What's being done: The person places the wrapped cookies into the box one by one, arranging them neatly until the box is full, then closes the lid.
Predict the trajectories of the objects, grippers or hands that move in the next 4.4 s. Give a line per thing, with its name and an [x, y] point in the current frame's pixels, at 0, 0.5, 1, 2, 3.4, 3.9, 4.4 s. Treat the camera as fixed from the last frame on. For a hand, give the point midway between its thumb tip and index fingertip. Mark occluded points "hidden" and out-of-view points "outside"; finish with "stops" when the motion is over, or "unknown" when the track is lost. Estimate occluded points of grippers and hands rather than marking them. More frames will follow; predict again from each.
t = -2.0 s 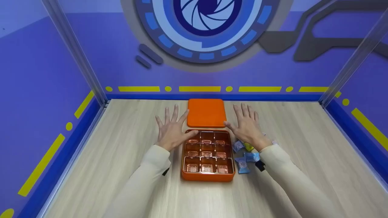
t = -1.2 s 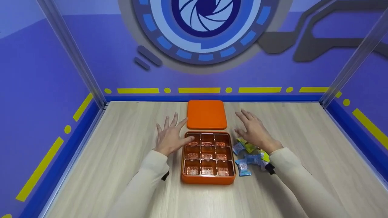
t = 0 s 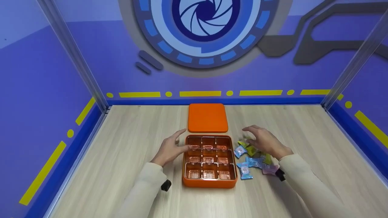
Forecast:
yellow wrapped cookie: [244, 144] [244, 144] [244, 144] [244, 142] [245, 136] stops
left hand: [191, 139] [190, 142] [190, 145] [190, 148] [190, 146] [189, 145] [189, 143]

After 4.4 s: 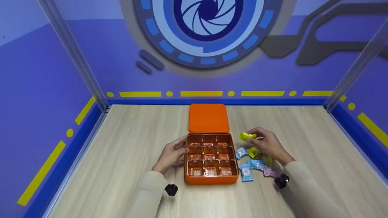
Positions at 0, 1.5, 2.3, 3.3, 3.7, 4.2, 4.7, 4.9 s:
yellow wrapped cookie: [248, 136] [234, 140] [223, 146] [210, 152] [207, 156] [203, 158] [201, 160] [199, 161]
right hand: [249, 139] [239, 143] [227, 148] [215, 154] [211, 157] [208, 159] [205, 161] [204, 162]

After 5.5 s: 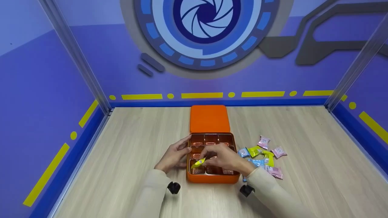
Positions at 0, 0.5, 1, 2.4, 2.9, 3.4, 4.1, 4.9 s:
right hand: [203, 164] [202, 165] [201, 166] [202, 166] [205, 162] [212, 156] [223, 149] [229, 147]

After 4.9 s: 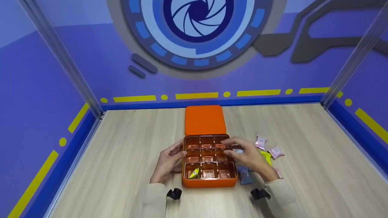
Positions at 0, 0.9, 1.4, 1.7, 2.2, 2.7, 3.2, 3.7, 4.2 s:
right hand: [226, 150] [238, 143] [245, 142] [249, 143] [254, 148] [255, 154] [253, 156] [253, 154] [255, 152]

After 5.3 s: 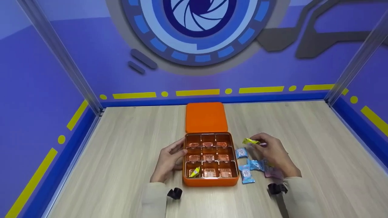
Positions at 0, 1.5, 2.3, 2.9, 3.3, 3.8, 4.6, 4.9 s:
yellow wrapped cookie: [250, 142] [233, 145] [223, 152] [217, 156] [215, 159] [213, 164] [212, 167] [212, 168]
right hand: [253, 145] [235, 148] [225, 155] [220, 158] [217, 162] [215, 166] [214, 169] [214, 170]

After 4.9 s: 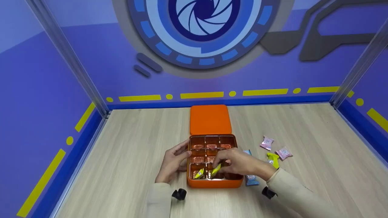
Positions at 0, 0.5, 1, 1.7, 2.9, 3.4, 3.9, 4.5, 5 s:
right hand: [218, 172] [217, 172] [217, 172] [218, 171] [219, 166] [224, 161] [232, 158] [242, 154] [248, 153]

